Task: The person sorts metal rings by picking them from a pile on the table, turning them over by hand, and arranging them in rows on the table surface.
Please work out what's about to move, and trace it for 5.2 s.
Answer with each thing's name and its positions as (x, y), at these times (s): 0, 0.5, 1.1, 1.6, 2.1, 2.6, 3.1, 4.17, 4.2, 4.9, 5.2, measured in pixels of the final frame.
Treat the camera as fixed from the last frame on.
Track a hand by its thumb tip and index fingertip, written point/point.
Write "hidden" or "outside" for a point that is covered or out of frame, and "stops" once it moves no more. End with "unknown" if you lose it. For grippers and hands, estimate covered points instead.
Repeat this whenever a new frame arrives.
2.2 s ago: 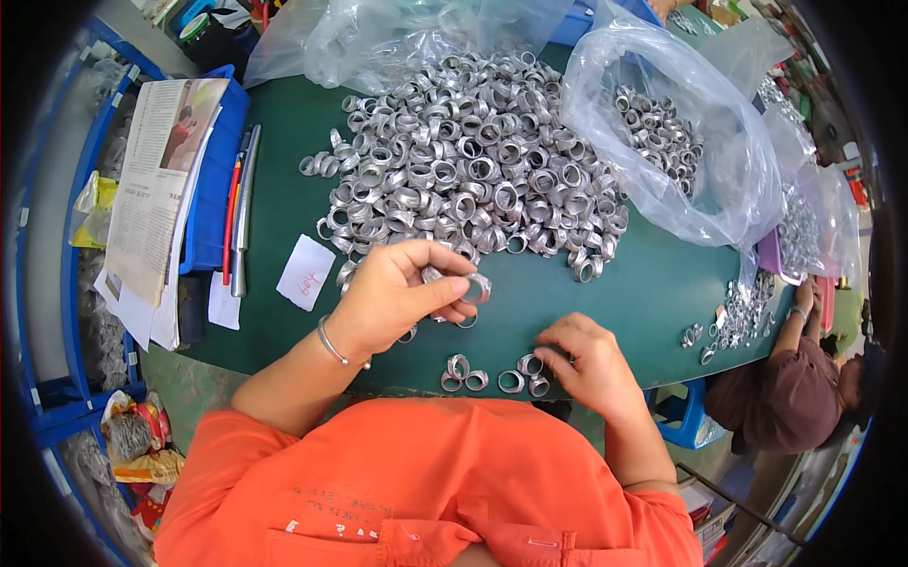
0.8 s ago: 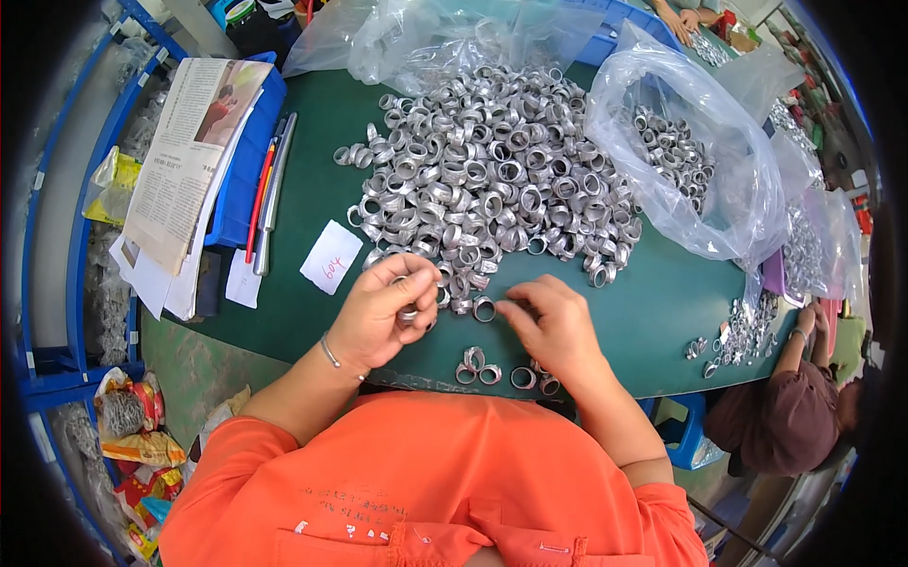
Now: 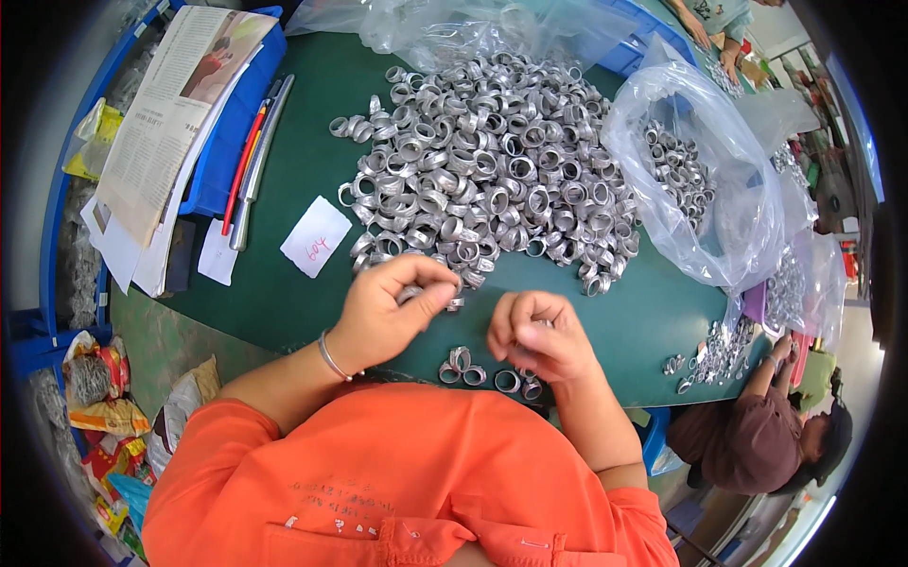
bunch of silver rings: (409, 295) (419, 299) (416, 312) (460, 319) (405, 307) (447, 305) hidden (412, 281) (415, 284) (398, 264) (393, 263)
silver metal ring: (511, 321) (528, 323) (519, 281) (510, 341) (512, 330) (514, 320) hidden (521, 265) (519, 267) (512, 258) hidden
silver metal ring: hidden (498, 293) (447, 293) hidden hidden hidden hidden hidden hidden hidden hidden
silver metal ring: hidden hidden (487, 267) (489, 318) (420, 296) hidden hidden hidden hidden hidden hidden
silver metal ring: hidden hidden hidden hidden (481, 256) (494, 298) hidden hidden hidden hidden hidden
silver metal ring: hidden hidden hidden hidden hidden hidden (471, 241) (478, 258) (486, 260) (452, 254) hidden
left hand: (446, 292)/(454, 280) (454, 303)/(456, 287) (435, 289)/(458, 284) (479, 338)/(489, 297) (411, 268)/(435, 288) (479, 323)/(483, 279) (403, 261)/(425, 245) (447, 298)/(435, 264) (452, 300)/(440, 266) (417, 260)/(430, 253) (395, 248)/(404, 236)
right hand: (510, 327)/(511, 328) (507, 287)/(501, 291) (504, 269)/(508, 262) (487, 315)/(484, 331) (482, 266)/(490, 258) (494, 293)/(482, 308) (485, 247)/(490, 231) (487, 264)/(494, 258) (490, 268)/(495, 263) (474, 251)/(481, 253) (495, 234)/(499, 221)

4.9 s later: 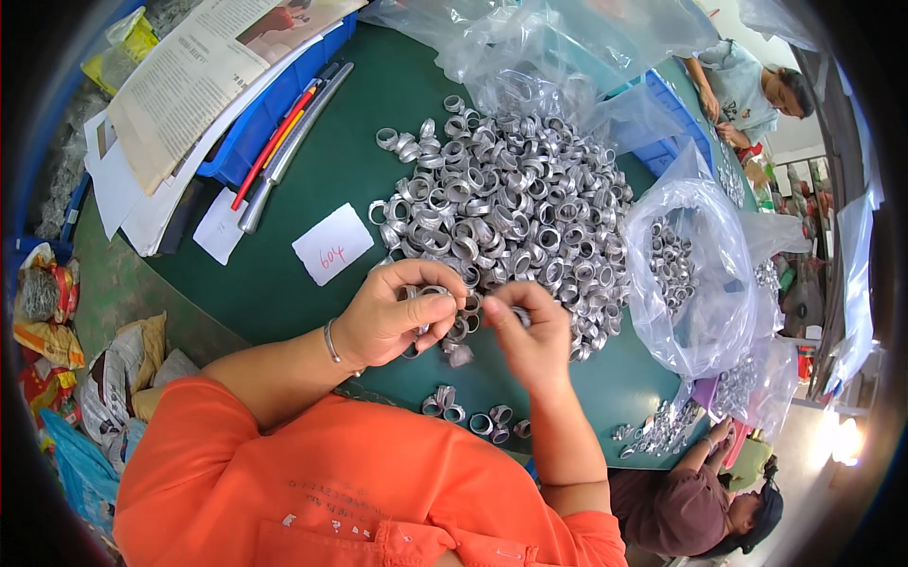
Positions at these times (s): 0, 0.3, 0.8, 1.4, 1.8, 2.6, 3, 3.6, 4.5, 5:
bunch of silver rings: (424, 301) (421, 298) (448, 327) (419, 306) (442, 350) hidden hidden hidden hidden hidden
silver metal ring: (458, 354) (458, 354) (458, 354) (473, 372) hidden hidden hidden hidden hidden hidden
silver metal ring: hidden (495, 299) (496, 334) hidden hidden hidden hidden hidden hidden hidden
silver metal ring: hidden hidden hidden (490, 332) (494, 330) (613, 342) (554, 292) hidden hidden hidden
silver metal ring: hidden hidden hidden hidden hidden hidden hidden hidden (494, 310) (477, 293)
silver metal ring: hidden hidden hidden hidden hidden hidden hidden (496, 299) (530, 318) (535, 319)
left hand: (445, 302)/(457, 297) (431, 287)/(435, 274) (473, 344)/(482, 316) (448, 315)/(445, 304) (462, 317)/(480, 323) (597, 345)/(597, 325) (547, 288)/(558, 273) (479, 295)/(489, 287) (495, 303)/(503, 294) (476, 284)/(493, 279)
right hand: (488, 301)/(492, 303) (506, 288)/(514, 278) (494, 336)/(483, 342) (479, 383)/(482, 372) (493, 333)/(499, 322) (594, 340)/(618, 333) (648, 325)/(646, 320) (506, 311)/(519, 298) (537, 327)/(542, 312) (541, 322)/(539, 315)

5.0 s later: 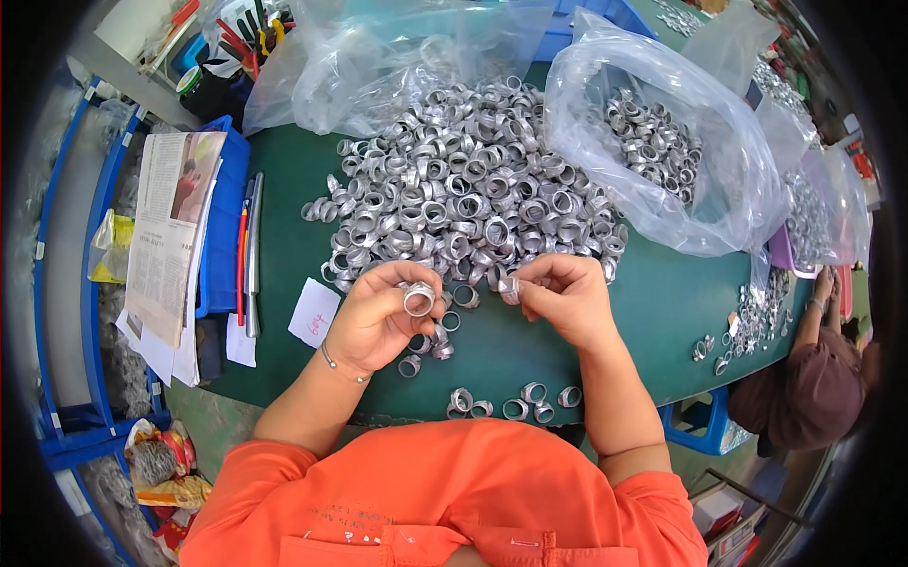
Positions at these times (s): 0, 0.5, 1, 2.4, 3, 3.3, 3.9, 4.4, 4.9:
silver metal ring: (509, 288) (545, 262) (545, 274) hidden hidden hidden hidden hidden hidden
silver metal ring: hidden (470, 298) (484, 298) hidden (444, 289) hidden hidden hidden hidden
silver metal ring: hidden hidden (498, 272) (522, 288) hidden hidden hidden hidden hidden
silver metal ring: hidden hidden hidden hidden (487, 294) (431, 286) hidden hidden hidden
bunch of silver rings: hidden hidden hidden hidden hidden (436, 331) (525, 304) hidden hidden
left hand: (412, 291)/(429, 278) (459, 300)/(458, 292) (471, 316)/(472, 304) (473, 287)/(468, 278) (477, 292)/(479, 284) (462, 277)/(466, 279) (527, 299)/(517, 269) (491, 313)/(495, 305) (489, 322)/(492, 314)
right hand: (516, 289)/(512, 282) (513, 272)/(516, 257) (510, 274)/(513, 262) (519, 279)/(512, 275) (537, 299)/(532, 263) (520, 295)/(494, 278) (539, 260)/(507, 266) (578, 201)/(566, 189) (589, 202)/(586, 193)

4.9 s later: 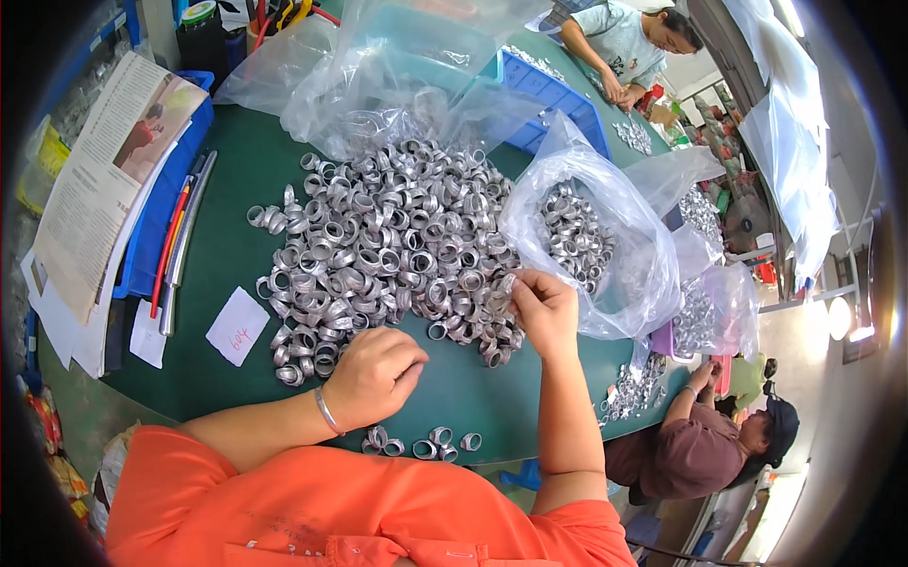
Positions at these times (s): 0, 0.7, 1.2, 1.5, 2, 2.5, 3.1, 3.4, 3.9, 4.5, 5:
silver metal ring: (508, 285) (501, 304) (504, 316) (517, 324) hidden hidden hidden hidden hidden hidden hidden
silver metal ring: hidden hidden hidden hidden (483, 298) (508, 313) hidden hidden hidden hidden hidden
silver metal ring: hidden hidden hidden hidden hidden hidden (486, 308) (508, 307) hidden hidden hidden
silver metal ring: hidden hidden hidden hidden hidden hidden hidden hidden (520, 323) (501, 307) (439, 349)
bunch of silver rings: hidden hidden hidden hidden hidden hidden (510, 325) (517, 340) (512, 347) (509, 341) (477, 356)
right hand: (517, 280)/(516, 271) (504, 302)/(510, 289) (509, 312)/(506, 307) (509, 319)/(501, 313) (493, 297)/(494, 286) (503, 312)/(492, 300) (482, 312)/(484, 303) (522, 301)/(500, 293) (525, 315)/(520, 300) (518, 306)/(512, 298) (442, 360)/(461, 353)

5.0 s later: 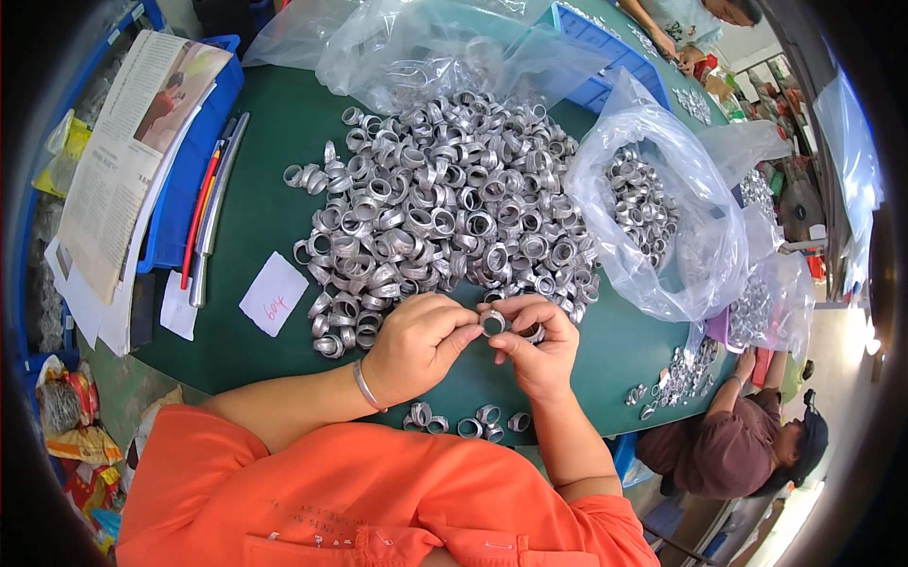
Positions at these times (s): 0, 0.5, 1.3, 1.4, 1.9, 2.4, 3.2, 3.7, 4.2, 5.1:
bunch of silver rings: (533, 333) (531, 335) (597, 272) hidden hidden hidden hidden hidden hidden hidden
silver metal ring: hidden hidden hidden (524, 287) (568, 281) (537, 252) hidden hidden hidden hidden
silver metal ring: hidden hidden hidden hidden hidden hidden (537, 240) (575, 259) (660, 245) hidden
right hand: (494, 335)/(516, 328) (491, 337)/(517, 332) (586, 255)/(593, 243) (541, 281)/(543, 269) (565, 286)/(565, 264) (543, 253)/(541, 245) (549, 246)/(558, 235) (575, 258)/(563, 243) (676, 235)/(670, 227) (563, 258)/(559, 232)

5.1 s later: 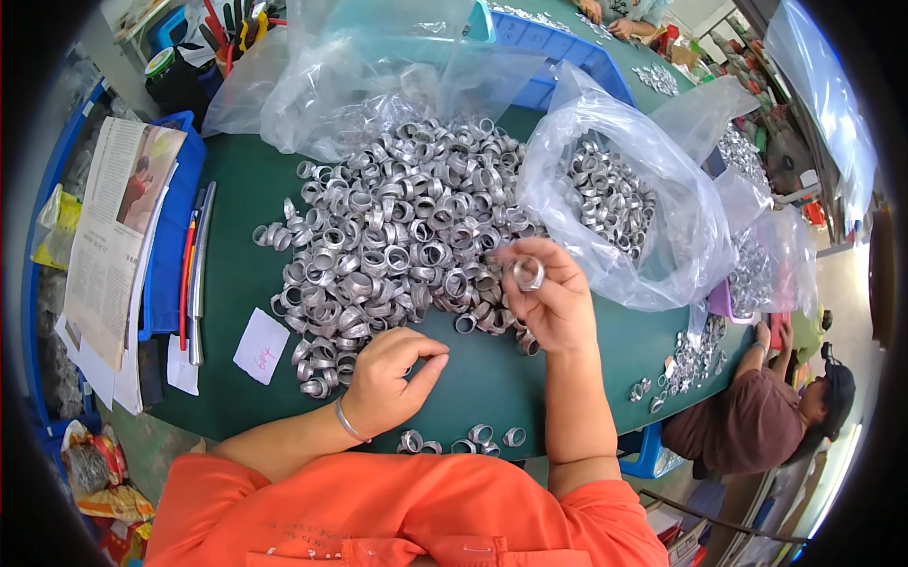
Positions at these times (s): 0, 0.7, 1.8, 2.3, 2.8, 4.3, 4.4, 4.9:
silver metal ring: hidden hidden (470, 255) (500, 264) (607, 244) hidden hidden hidden
right hand: (527, 271)/(519, 246) (514, 272)/(496, 268) (481, 258)/(485, 250) (499, 255)/(482, 262) (628, 208)/(618, 211) (561, 268)/(542, 252) (552, 262)/(544, 235) (490, 267)/(491, 256)

